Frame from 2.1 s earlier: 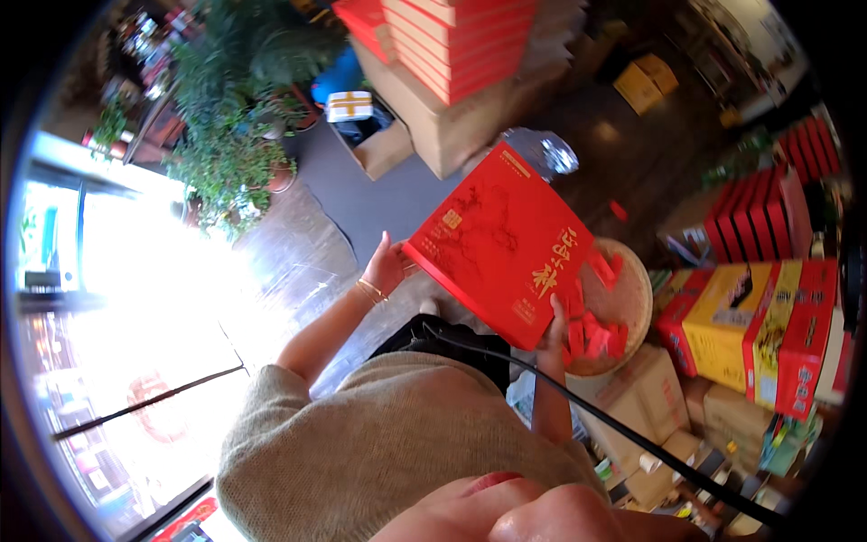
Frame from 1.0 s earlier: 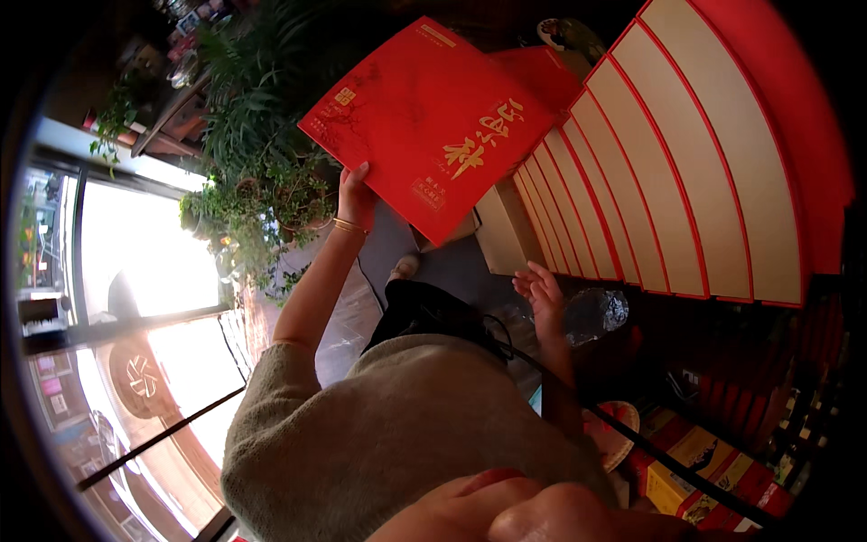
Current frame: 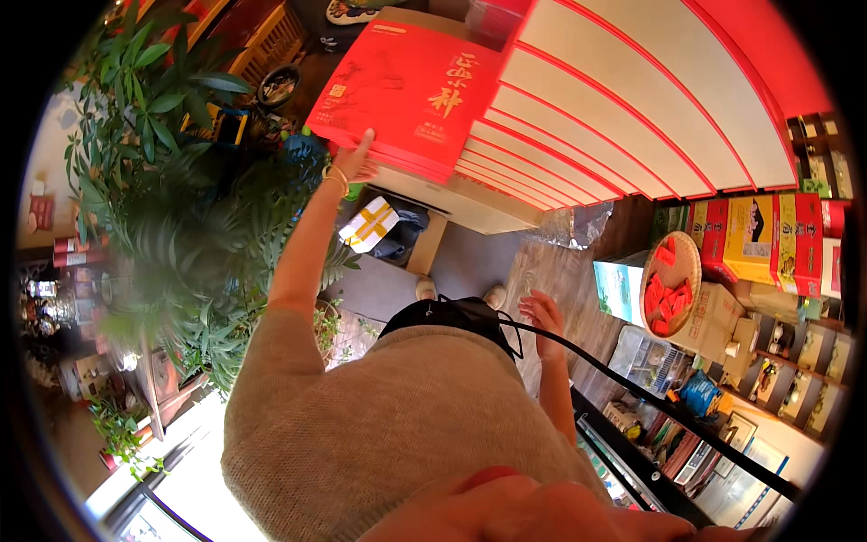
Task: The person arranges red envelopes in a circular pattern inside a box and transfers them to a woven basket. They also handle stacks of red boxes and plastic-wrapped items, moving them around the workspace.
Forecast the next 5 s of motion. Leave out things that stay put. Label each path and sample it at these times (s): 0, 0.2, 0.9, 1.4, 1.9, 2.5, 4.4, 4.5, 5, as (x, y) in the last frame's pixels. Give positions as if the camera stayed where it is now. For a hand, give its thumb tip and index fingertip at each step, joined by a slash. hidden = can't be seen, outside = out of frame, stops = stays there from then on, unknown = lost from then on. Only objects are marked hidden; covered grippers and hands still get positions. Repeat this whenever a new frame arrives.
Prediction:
red gift box with gold lettering: (404, 92) (401, 87) (395, 108) stops

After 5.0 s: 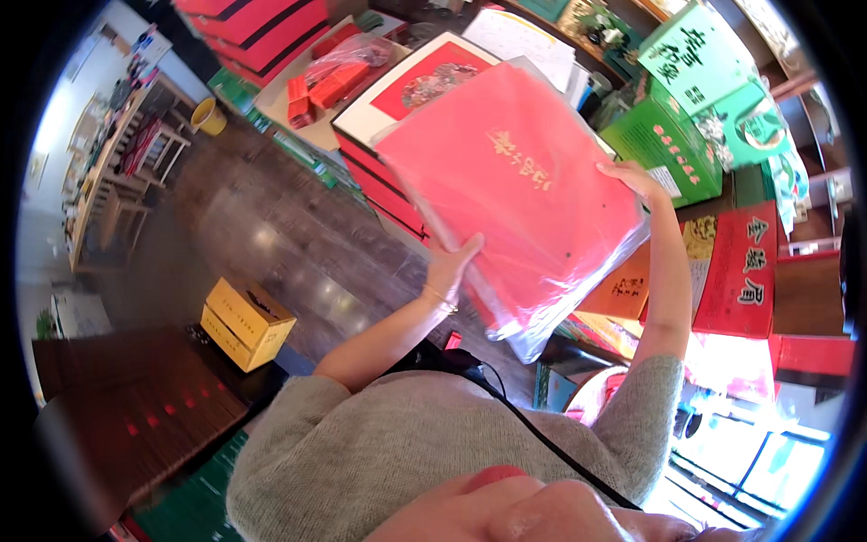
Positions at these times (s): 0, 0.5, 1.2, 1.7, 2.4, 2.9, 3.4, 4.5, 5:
plastic-wrapped pack of red bags: (515, 196) (515, 182) (604, 491) (606, 541) outside outside outside outside outside
left hand: (477, 237)/(456, 221) (408, 236)/(400, 198) (562, 418)/(579, 383) (656, 461)/(643, 477) (663, 436)/(659, 436) outside outside outside outside
right hand: (598, 164)/(598, 174) (614, 228)/(607, 210) (567, 537)/(581, 519) outside outside outside outside outside outside

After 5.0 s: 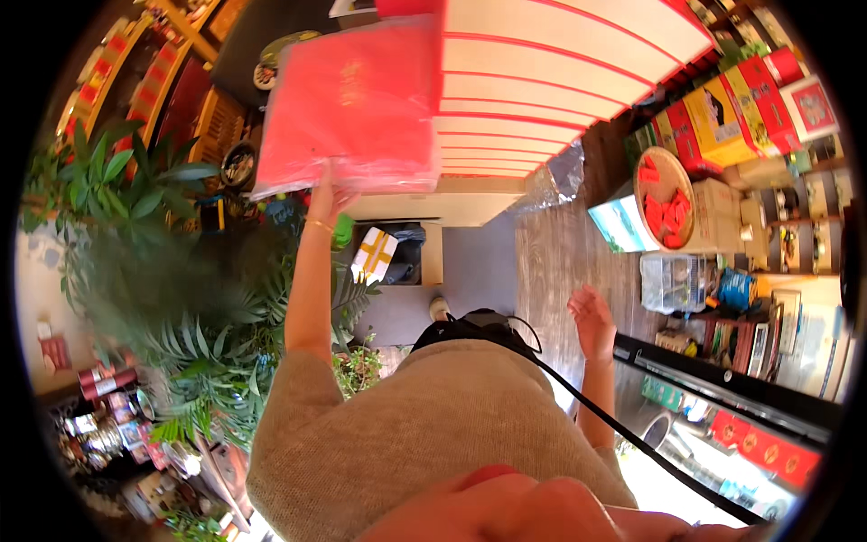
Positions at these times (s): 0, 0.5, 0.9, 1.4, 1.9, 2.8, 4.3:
plastic-wrapped pack of red bags: (352, 108) (379, 143) (379, 143) (379, 143) (379, 143) hidden hidden
round woven basket: (664, 198) (664, 198) (664, 198) (664, 198) (664, 198) (658, 200) (714, 226)
left hand: (328, 164)/(345, 172) (439, 275)/(438, 279) (502, 276)/(499, 279) (519, 285)/(517, 289) (550, 241)/(551, 245) (622, 198)/(612, 194) (640, 202)/(636, 204)
right hand: (600, 302)/(585, 289) (658, 447)/(618, 444) (722, 420)/(704, 436) (771, 304)/(758, 306) (694, 222)/(683, 217) (674, 253)/(677, 259) (713, 274)/(709, 273)

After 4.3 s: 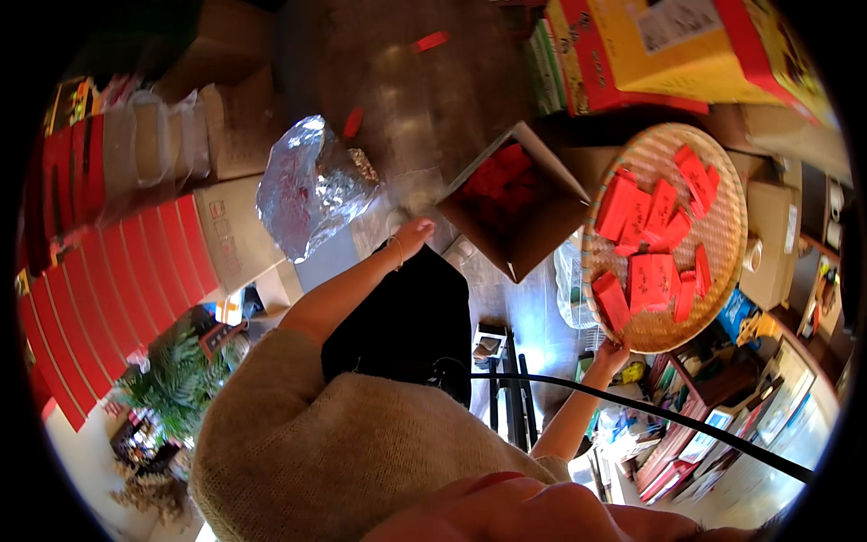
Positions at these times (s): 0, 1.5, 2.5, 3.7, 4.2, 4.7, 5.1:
open teal cardboard carton: (513, 201) (513, 201) (513, 201) (513, 201) (513, 201) (513, 201) (498, 186)
small red packet: (431, 41) (431, 41) (423, 45) (631, 236) hidden hidden hidden
small red packet: (354, 122) (354, 122) (358, 124) (603, 238) hidden hidden hidden
left hand: (431, 224)/(434, 223) (362, 132)/(353, 129) (368, 134)/(353, 136) (357, 171)/(361, 173) (367, 155)/(365, 156) (449, 246)/(469, 232) (470, 247)/(479, 242)
right hand: (627, 335)/(627, 326) (444, 66)/(445, 56) (435, 55)/(435, 43) (599, 231)/(624, 243) (590, 300)/(603, 301) (482, 328)/(488, 321) (479, 363)/(480, 358)

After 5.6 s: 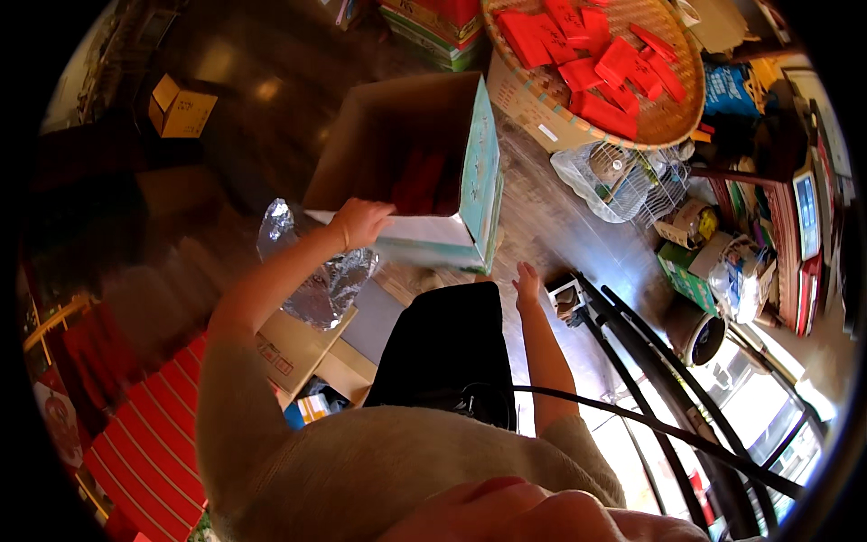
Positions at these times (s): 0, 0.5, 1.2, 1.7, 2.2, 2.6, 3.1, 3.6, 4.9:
open teal cardboard carton: (410, 165) (309, 245) (745, 177) (765, 85) (766, 97) (788, 115) (787, 110) (820, 131) (824, 186)
left hand: (390, 224)/(388, 215) (225, 345)/(210, 323) unknown
right hand: (518, 262)/(518, 262) (503, 295)/(475, 293) unknown

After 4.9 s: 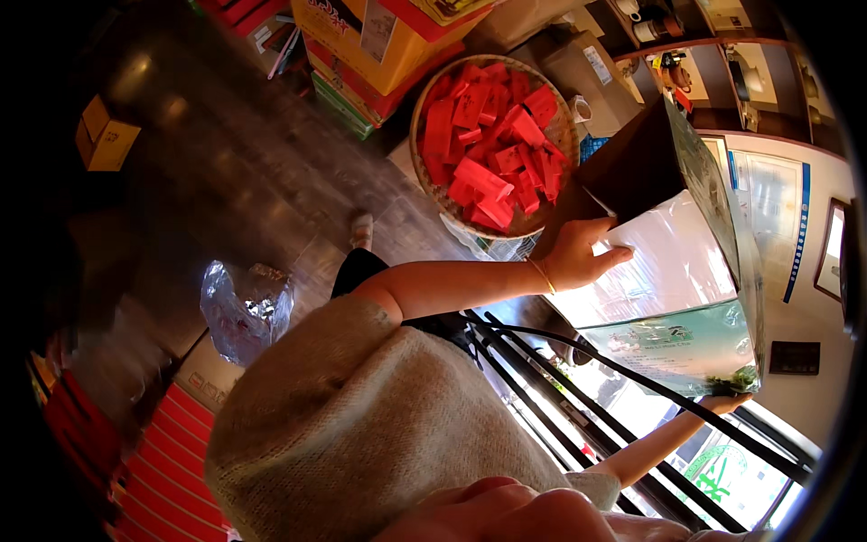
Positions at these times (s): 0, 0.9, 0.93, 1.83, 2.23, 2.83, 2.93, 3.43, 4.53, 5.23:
open teal cardboard carton: (650, 264) (368, 470) (347, 453) (335, 192) (366, 184) stops
small red packet: hidden (455, 164) (455, 164) (455, 164) (455, 164) (449, 165) (454, 167) (464, 187) (492, 194) hidden
left hand: (626, 259)/(622, 243) (358, 522)/(339, 531) (338, 515)/(318, 523) (369, 249)/(369, 229) (365, 276)/(360, 253) (423, 205)/(413, 179) (435, 200)/(421, 175) (480, 202)/(464, 179) (485, 208)/(488, 173) (410, 189)/(403, 161)
right hand: (750, 396)/(748, 376) (544, 296)/(509, 289) (538, 295)/(504, 289) (492, 349)/(470, 351) (472, 303)/(470, 298) (467, 179)/(465, 152) (473, 187)/(474, 158) (486, 217)/(479, 193) (529, 186)/(502, 197) (475, 177)/(465, 157)

